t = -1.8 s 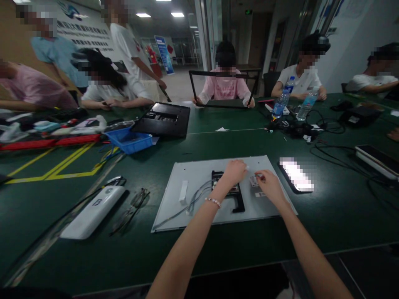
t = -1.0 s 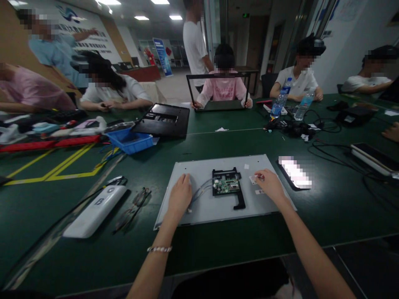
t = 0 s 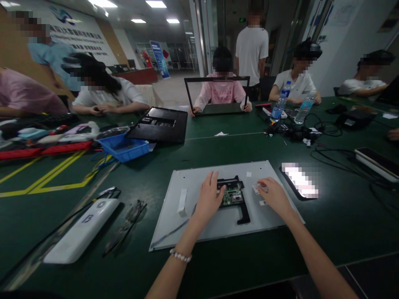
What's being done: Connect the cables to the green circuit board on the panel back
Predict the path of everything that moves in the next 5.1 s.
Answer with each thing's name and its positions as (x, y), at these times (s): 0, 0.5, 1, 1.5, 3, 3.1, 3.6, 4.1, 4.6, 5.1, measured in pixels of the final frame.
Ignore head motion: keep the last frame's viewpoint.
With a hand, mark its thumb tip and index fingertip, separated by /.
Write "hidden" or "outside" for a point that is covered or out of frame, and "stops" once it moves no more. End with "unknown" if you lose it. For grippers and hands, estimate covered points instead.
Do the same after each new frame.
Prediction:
small white tape piece: (249, 174) (249, 174) (249, 175) (244, 171) (220, 177) stops
left hand: (223, 185)/(219, 172) (227, 192)/(222, 176) (227, 192)/(221, 176) (224, 196)/(214, 176) (225, 196)/(216, 177) (225, 194)/(216, 175) (240, 204)/(243, 193) stops
right hand: (260, 188)/(257, 183) (254, 181)/(251, 174) (251, 178)/(249, 177) (246, 173)/(243, 174) (238, 181)/(234, 177) (253, 183)/(249, 178) (262, 189)/(260, 189) (262, 189)/(260, 186) (265, 189)/(263, 184) (259, 189)/(255, 188)

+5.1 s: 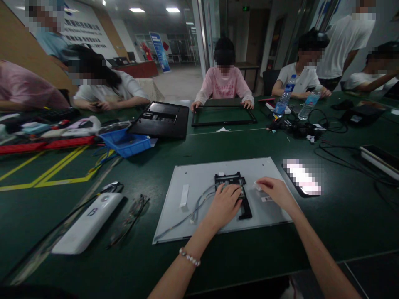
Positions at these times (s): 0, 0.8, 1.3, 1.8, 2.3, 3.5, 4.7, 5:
small white tape piece: (257, 185) (246, 188) (246, 188) (246, 190) (247, 190) stops
left hand: (240, 201)/(244, 191) (240, 202)/(247, 192) (241, 204)/(249, 194) (240, 203)/(248, 191) (240, 203)/(250, 190) (240, 203)/(248, 191) (194, 183)/(195, 174) (186, 189)/(187, 185)
right hand: (261, 186)/(256, 184) (250, 190)/(246, 186) (251, 193)/(246, 191) (252, 191)/(248, 191) (252, 190)/(250, 190) (251, 190)/(249, 190) (255, 188)/(251, 188) (255, 189)/(251, 189)

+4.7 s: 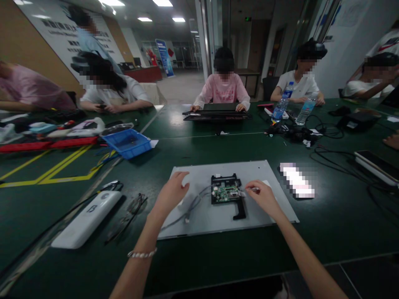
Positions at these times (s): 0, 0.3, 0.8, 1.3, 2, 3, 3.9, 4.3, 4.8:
long white tape strip: (181, 200) (181, 196) (197, 200) (196, 200) (199, 204) (185, 193) stops
small white tape piece: (218, 175) (218, 175) (218, 175) (218, 175) (218, 175) (218, 175) (219, 169) stops
small white tape piece: (243, 192) (243, 194) (243, 194) (242, 195) (242, 195) (253, 187) (267, 186) (264, 183) hidden
left hand: (190, 184)/(192, 175) (182, 190)/(185, 186) (193, 191)/(194, 191) (191, 194)/(192, 186) (198, 208)/(200, 194) (183, 210)/(191, 205) (217, 178)/(220, 180) (220, 171)/(220, 173) (224, 187)/(221, 169)
right hand: (249, 190)/(246, 190) (249, 191)/(245, 191) (246, 188)/(240, 186) (201, 230)/(196, 214) (207, 250)/(203, 224) (257, 189)/(256, 186) (263, 184)/(258, 183) (268, 183)/(262, 180) (261, 188)/(256, 184)

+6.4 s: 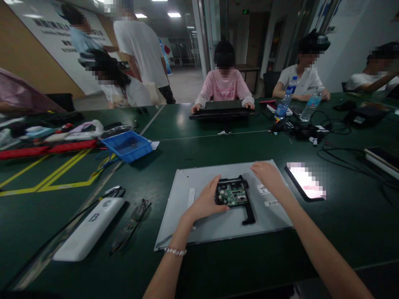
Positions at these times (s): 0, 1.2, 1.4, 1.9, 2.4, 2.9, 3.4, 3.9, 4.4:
right hand: (253, 172)/(249, 172) (274, 184)/(268, 184) (270, 181)/(265, 178) (256, 174)/(253, 174) (228, 177)/(225, 179) stops

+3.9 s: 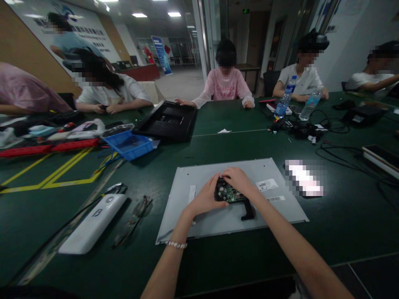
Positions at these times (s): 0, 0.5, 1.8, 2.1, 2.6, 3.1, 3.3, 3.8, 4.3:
left hand: (226, 205)/(221, 173) (226, 205)/(221, 172) (227, 204)/(220, 174) (227, 204)/(221, 174) (227, 205)/(221, 174) (228, 204)/(221, 174) (227, 204)/(221, 174) (227, 204)/(220, 170) (244, 201)/(250, 186)
right hand: (225, 177)/(222, 178) (225, 177)/(222, 178) (269, 187)/(265, 185) (266, 187)/(263, 181) (261, 173)/(260, 174) (238, 176)/(236, 178) (238, 177)/(235, 178) (266, 180)/(259, 174) (271, 184)/(266, 182)

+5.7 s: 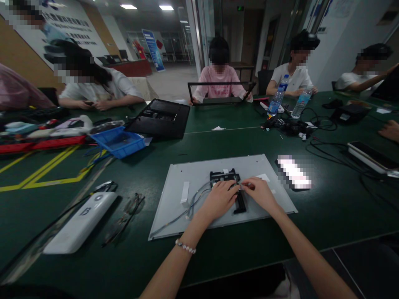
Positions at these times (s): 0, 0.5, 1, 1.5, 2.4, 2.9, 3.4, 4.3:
long white tape strip: (185, 193) (185, 193) (185, 193) (184, 199) (191, 201) (191, 201) (195, 208) (181, 196)
left hand: (236, 196)/(242, 189) (236, 196)/(242, 186) (192, 183)/(194, 174) (184, 189)/(187, 186) (187, 194)/(189, 188) (192, 208)/(197, 203) (197, 212)/(199, 201) (184, 205)/(189, 203)
right hand: (245, 187)/(241, 185) (247, 188)/(242, 185) (250, 188)/(244, 186) (249, 188)/(243, 185) (195, 236)/(190, 219) (197, 240)/(191, 220) (256, 194)/(247, 188) (261, 182)/(260, 182)

